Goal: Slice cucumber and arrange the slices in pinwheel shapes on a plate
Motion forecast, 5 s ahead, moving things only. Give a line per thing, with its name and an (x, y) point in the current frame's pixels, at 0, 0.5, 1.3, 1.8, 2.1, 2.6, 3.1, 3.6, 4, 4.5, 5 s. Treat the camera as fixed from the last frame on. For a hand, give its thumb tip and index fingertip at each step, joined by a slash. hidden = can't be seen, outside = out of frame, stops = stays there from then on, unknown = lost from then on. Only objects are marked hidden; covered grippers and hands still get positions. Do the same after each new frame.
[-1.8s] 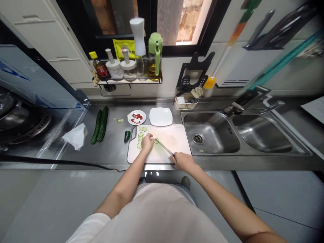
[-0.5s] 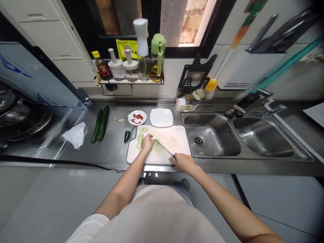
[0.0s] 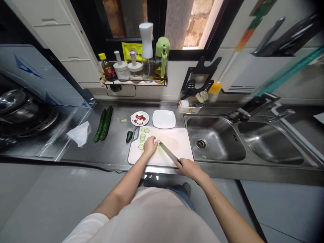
kitchen knife with black handle: (171, 155) (181, 150) (179, 149) (179, 148) (178, 148) (179, 148) (179, 147) (179, 147) (177, 147) (170, 156) (169, 155)
thin cucumber slice: (159, 143) (159, 144) (143, 147) (142, 148) hidden hidden hidden hidden hidden hidden hidden
thin cucumber slice: (147, 130) (147, 130) (147, 130) (147, 130) (147, 130) (147, 131) (151, 135) (156, 143) stops
left hand: (156, 142)/(156, 139) (157, 142)/(157, 142) (141, 147)/(141, 146) (139, 149)/(140, 147) (143, 142)/(143, 140) (146, 132)/(144, 130) (148, 133)/(149, 132) (157, 139)/(159, 140) (153, 140)/(154, 140) stops
right hand: (176, 162)/(180, 165) (181, 154)/(184, 159) (179, 152)/(181, 157) (179, 153)/(181, 157) (179, 153)/(182, 157) (179, 153)/(182, 157) (180, 152)/(183, 157) (180, 152)/(183, 156) (180, 153)/(183, 156) (174, 162)/(177, 166) (175, 162)/(178, 165)

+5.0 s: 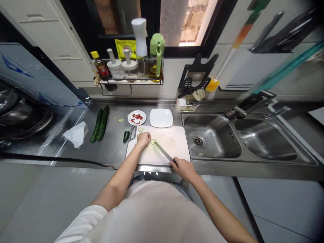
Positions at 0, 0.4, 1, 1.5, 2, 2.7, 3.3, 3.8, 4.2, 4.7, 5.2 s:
right hand: (172, 161)/(174, 164) (171, 162)/(173, 164) (169, 160)/(172, 161) (168, 159)/(170, 160) (170, 161)/(173, 162) (169, 156)/(171, 156) (169, 158)/(172, 159) (169, 157)/(171, 157) (169, 157)/(172, 157) (169, 158)/(171, 158) (174, 157)/(176, 160)

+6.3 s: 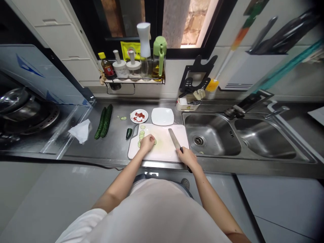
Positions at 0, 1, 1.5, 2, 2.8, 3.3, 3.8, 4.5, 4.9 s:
kitchen knife with black handle: (177, 144) (177, 145) (177, 144) (177, 144) (177, 144) (177, 144) (178, 145) (172, 153) (169, 153)
thin cucumber slice: (154, 142) (141, 148) (141, 148) (141, 148) (141, 148) (141, 148) hidden hidden hidden
thin cucumber slice: (143, 127) (143, 127) (143, 127) (143, 127) (143, 126) (154, 139) (156, 143) stops
left hand: (154, 141)/(154, 140) (138, 148)/(138, 146) (139, 139)/(139, 137) (143, 128)/(141, 126) (142, 127)/(143, 126) (153, 139)/(155, 136) (154, 140)/(157, 139) (154, 140)/(154, 138) (153, 140)/(154, 138)
right hand: (177, 149)/(180, 152) (178, 149)/(180, 153) (178, 149)/(180, 153) (178, 149)/(180, 153) (178, 149)/(181, 153) (178, 149)/(181, 153) (179, 149)/(181, 153) (178, 160)/(181, 163) (176, 161)/(178, 163)

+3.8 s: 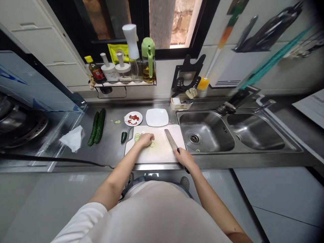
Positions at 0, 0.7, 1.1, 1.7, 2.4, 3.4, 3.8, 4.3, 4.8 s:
kitchen knife with black handle: (174, 145) (168, 153) (166, 154) stops
right hand: (174, 149)/(177, 153) (175, 161)/(178, 163) (172, 162)/(175, 163) (173, 161)/(175, 162) (170, 159)/(172, 159) (170, 159)/(172, 159) stops

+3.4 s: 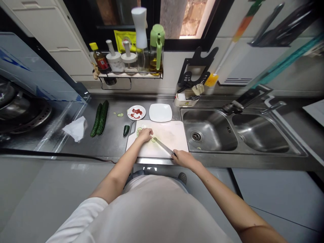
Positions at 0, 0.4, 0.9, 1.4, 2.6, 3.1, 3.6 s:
kitchen knife with black handle: (166, 148) (166, 148) (167, 149) (167, 148) (175, 140) (175, 138) (178, 136)
thin cucumber slice: (154, 140) (154, 140) (154, 140) (154, 140) (147, 144) (138, 148) hidden
left hand: (151, 137)/(152, 135) (151, 137)/(152, 135) (151, 137)/(152, 135) (151, 137)/(152, 135) (146, 143)/(145, 143) (135, 147)/(135, 146) (139, 142)/(139, 141)
right hand: (172, 155)/(174, 156) (172, 155)/(174, 156) (172, 156)/(175, 157) (172, 155)/(175, 157) (179, 143)/(180, 145) (181, 141)/(185, 141) (182, 142)/(186, 143)

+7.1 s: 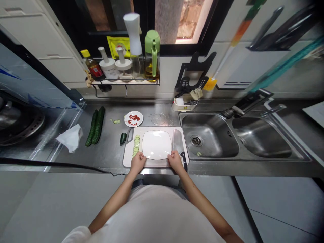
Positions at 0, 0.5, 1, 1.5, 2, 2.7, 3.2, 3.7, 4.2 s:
thin cucumber slice: hidden hidden hidden (133, 158) (132, 158) (151, 153) (152, 153) (152, 152) (151, 149)
left hand: (144, 157)/(143, 158) (143, 158)/(142, 158) (144, 156)/(142, 158) (134, 156)/(130, 156) (133, 157)/(132, 157) (150, 153)/(148, 153) (149, 151)/(147, 150) (152, 149)/(150, 146) (154, 150)/(150, 143)
right hand: (169, 155)/(170, 153) (168, 156)/(169, 153) (168, 155)/(169, 153) (170, 153)/(171, 149) (169, 152)/(169, 150) (154, 153)/(151, 150) (156, 151)/(154, 152) stops

